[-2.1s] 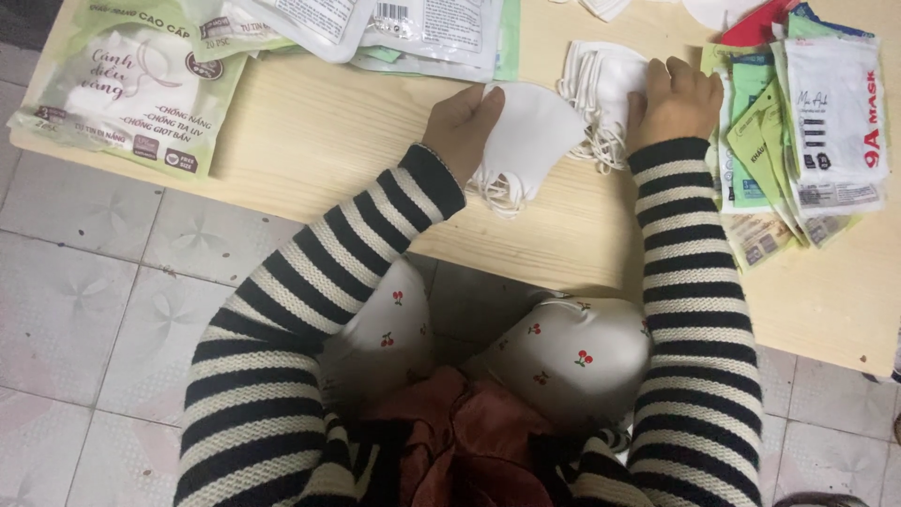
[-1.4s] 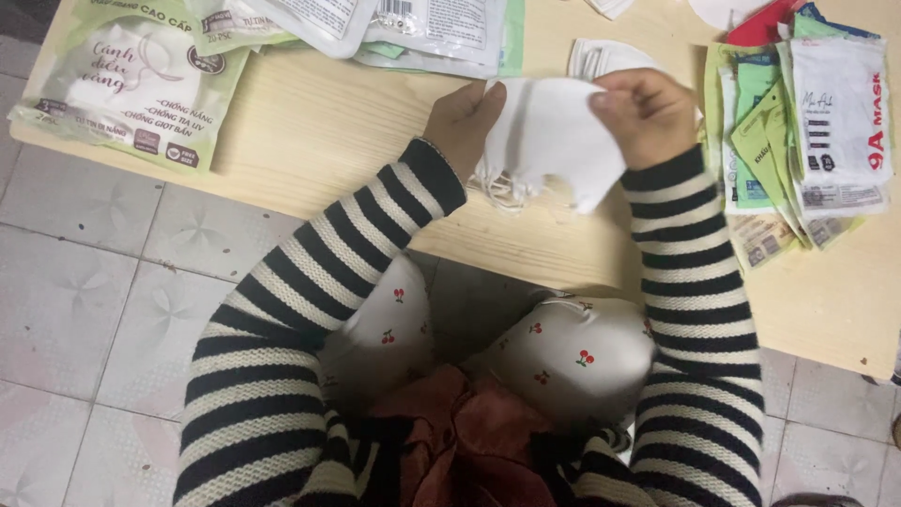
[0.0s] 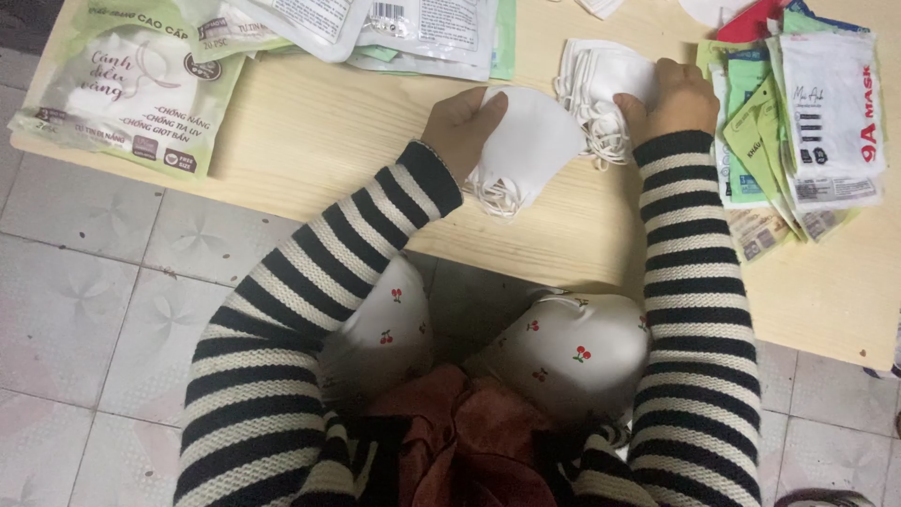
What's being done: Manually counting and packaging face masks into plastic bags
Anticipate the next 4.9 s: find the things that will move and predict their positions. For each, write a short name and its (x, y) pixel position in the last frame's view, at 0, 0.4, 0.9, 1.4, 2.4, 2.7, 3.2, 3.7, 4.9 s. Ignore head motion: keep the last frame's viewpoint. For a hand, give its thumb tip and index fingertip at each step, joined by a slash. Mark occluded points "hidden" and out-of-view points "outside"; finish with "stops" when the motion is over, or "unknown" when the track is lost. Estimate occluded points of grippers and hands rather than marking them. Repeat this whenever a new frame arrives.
stack of white face masks: (524, 146) (523, 147) (507, 142) (511, 161) (522, 173) (519, 166) (513, 155) (528, 168) (513, 163)
white face mask: (532, 139) (530, 140) (513, 133) hidden hidden hidden hidden hidden hidden
white face mask: (625, 87) (624, 88) (605, 105) (542, 147) (532, 168) (529, 161) (518, 150) hidden hidden
white face mask: hidden hidden hidden (637, 86) (621, 91) (617, 90) (606, 113) (540, 164) (521, 155)
white face mask: hidden hidden hidden hidden hidden hidden hidden (619, 94) (603, 119)
left hand: (502, 98)/(485, 130) (500, 99)/(506, 120) (490, 94)/(486, 123) (504, 101)/(515, 123) (497, 146)/(525, 135) (494, 136)/(518, 147) (510, 104)/(515, 125) (515, 125)/(478, 142) (506, 110)/(492, 135)
right hand: (620, 98)/(660, 82) (630, 97)/(658, 82) (637, 78)/(635, 85) (551, 120)/(556, 129) (610, 114)/(675, 52) (606, 111)/(652, 75) (644, 80)/(657, 80) (657, 82)/(646, 83) (638, 81)/(644, 86)

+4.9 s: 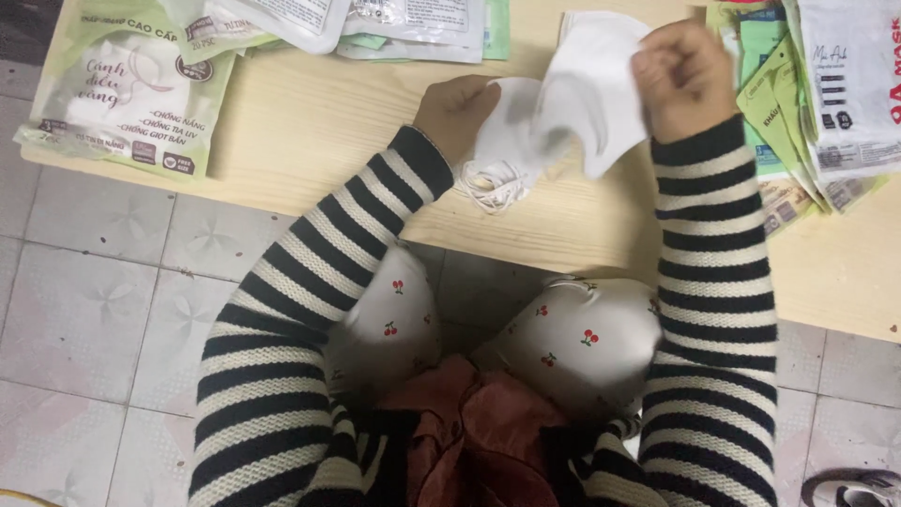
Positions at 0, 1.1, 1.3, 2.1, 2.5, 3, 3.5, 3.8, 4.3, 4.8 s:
stack of white face masks: (507, 144) (524, 156) (515, 154) (516, 155) (505, 156) (508, 157) (519, 154) (520, 155) (518, 156) (503, 163)
white face mask: (598, 92) (546, 149) (525, 147) (526, 149) (514, 147) hidden hidden hidden hidden hidden
white face mask: hidden (621, 64) (623, 71) (618, 72) (593, 107) (522, 145) (530, 146) (528, 149) (526, 149) hidden
white face mask: hidden hidden hidden hidden hidden (631, 66) (621, 65) (622, 67) (615, 73) (536, 142)
left hand: (496, 89)/(483, 116) (511, 105)/(525, 108) (501, 106)/(510, 115) (498, 108)/(510, 105) (492, 102)/(510, 103) (492, 93)/(510, 103) (496, 106)/(510, 102) (497, 108)/(509, 103) (495, 111)/(506, 106) (485, 97)/(505, 99)
right hand: (633, 49)/(640, 53) (633, 59)/(657, 30) (621, 76)/(666, 38) (643, 61)/(650, 54) (618, 55)/(622, 52) (534, 101)/(541, 107) (616, 78)/(661, 37) (612, 82)/(657, 44) (650, 55)/(657, 52) (549, 105)/(563, 107)

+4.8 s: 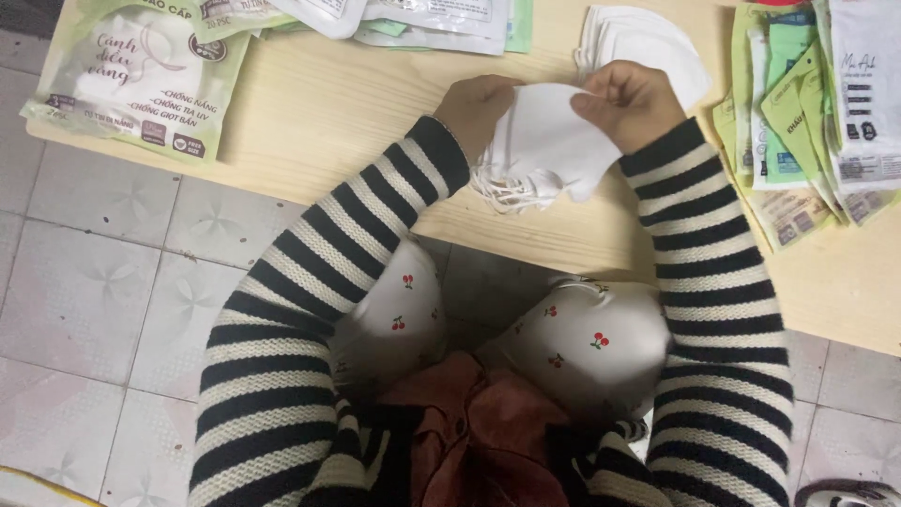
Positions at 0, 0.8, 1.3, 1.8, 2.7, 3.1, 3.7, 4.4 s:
stack of white face masks: (521, 158) (538, 151) (537, 152) (521, 158) (535, 152) (534, 153) (536, 150) (524, 152)
white face mask: (656, 52) (644, 58) (643, 67) (554, 138) (546, 145) (543, 146) (544, 143) hidden
white face mask: hidden hidden hidden (640, 58) (640, 58) (641, 61) (659, 51) (538, 137)
left hand: (506, 89)/(526, 92) (514, 98)/(530, 90) (511, 100)/(530, 92) (508, 91)/(523, 85) (515, 108)/(531, 90) (514, 110)/(532, 92) (512, 108)/(529, 90) (500, 84)/(512, 73)
right hand: (572, 99)/(587, 102) (647, 61)/(691, 22) (663, 73)/(680, 64) (556, 122)/(564, 110) (628, 76)/(669, 45) (619, 95)/(689, 26) (680, 44)/(704, 49) (547, 128)/(548, 111)

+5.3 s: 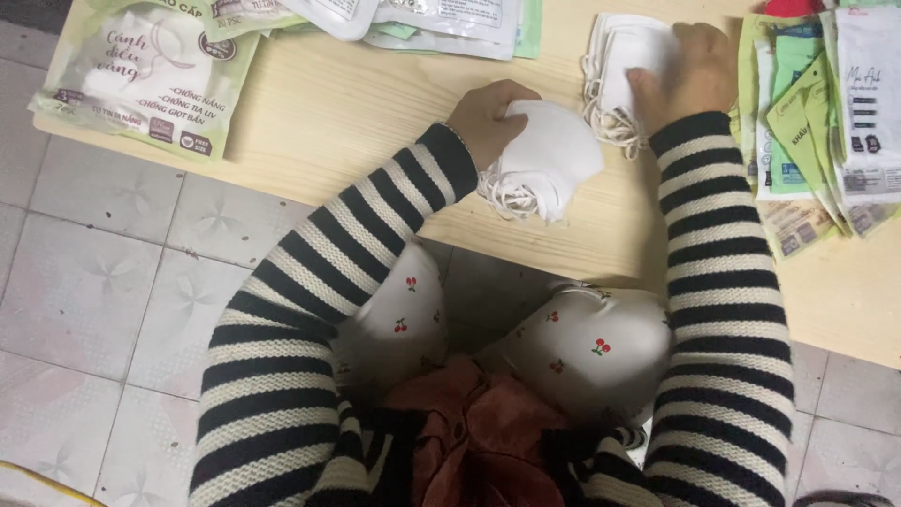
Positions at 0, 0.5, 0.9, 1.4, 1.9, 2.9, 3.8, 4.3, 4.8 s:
white face mask: (633, 61) (639, 68) (634, 63) (555, 153) (556, 153) (545, 153) hidden hidden hidden
white face mask: hidden hidden hidden (652, 58) (652, 58) (631, 80) (551, 154) (551, 157) hidden
white face mask: hidden hidden hidden hidden hidden hidden (640, 66) (638, 65) (599, 109)
left hand: (521, 115)/(536, 103) (519, 116)/(533, 100) (518, 116)/(532, 102) (516, 101)/(532, 99) (518, 122)/(540, 97) (517, 120)/(531, 99) (515, 127)/(542, 83) (517, 119)/(542, 134) (538, 110)/(535, 132)
right hand: (637, 69)/(678, 33) (628, 81)/(667, 57) (695, 35)/(696, 40) (561, 115)/(576, 120) (572, 105)/(583, 111) (674, 51)/(691, 50) (645, 78)/(690, 36) (637, 84)/(674, 68) (635, 71)/(649, 71)

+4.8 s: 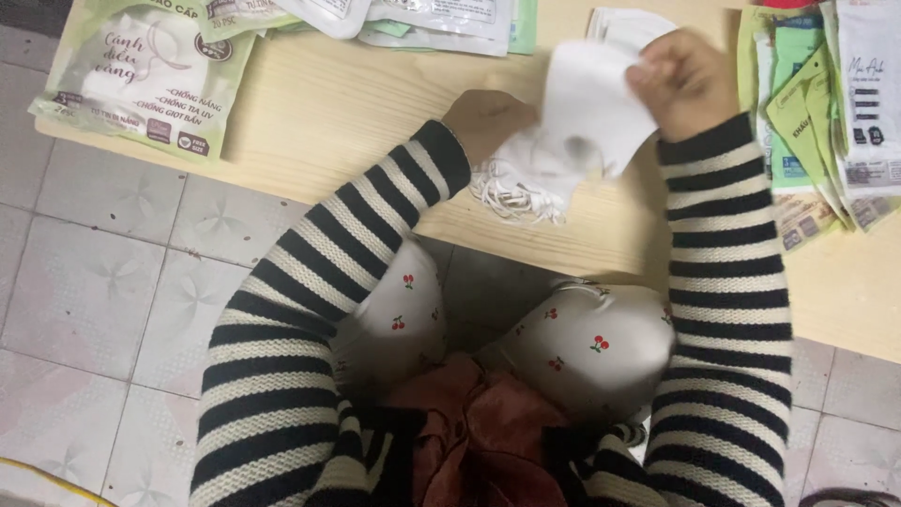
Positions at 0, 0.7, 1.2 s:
white face mask: (595, 107) (546, 148) (544, 144)
left hand: (534, 108)/(532, 130) (521, 105)/(507, 131) (516, 111)/(510, 126)
right hand: (631, 69)/(645, 67) (659, 44)/(663, 40) (633, 64)/(683, 27)

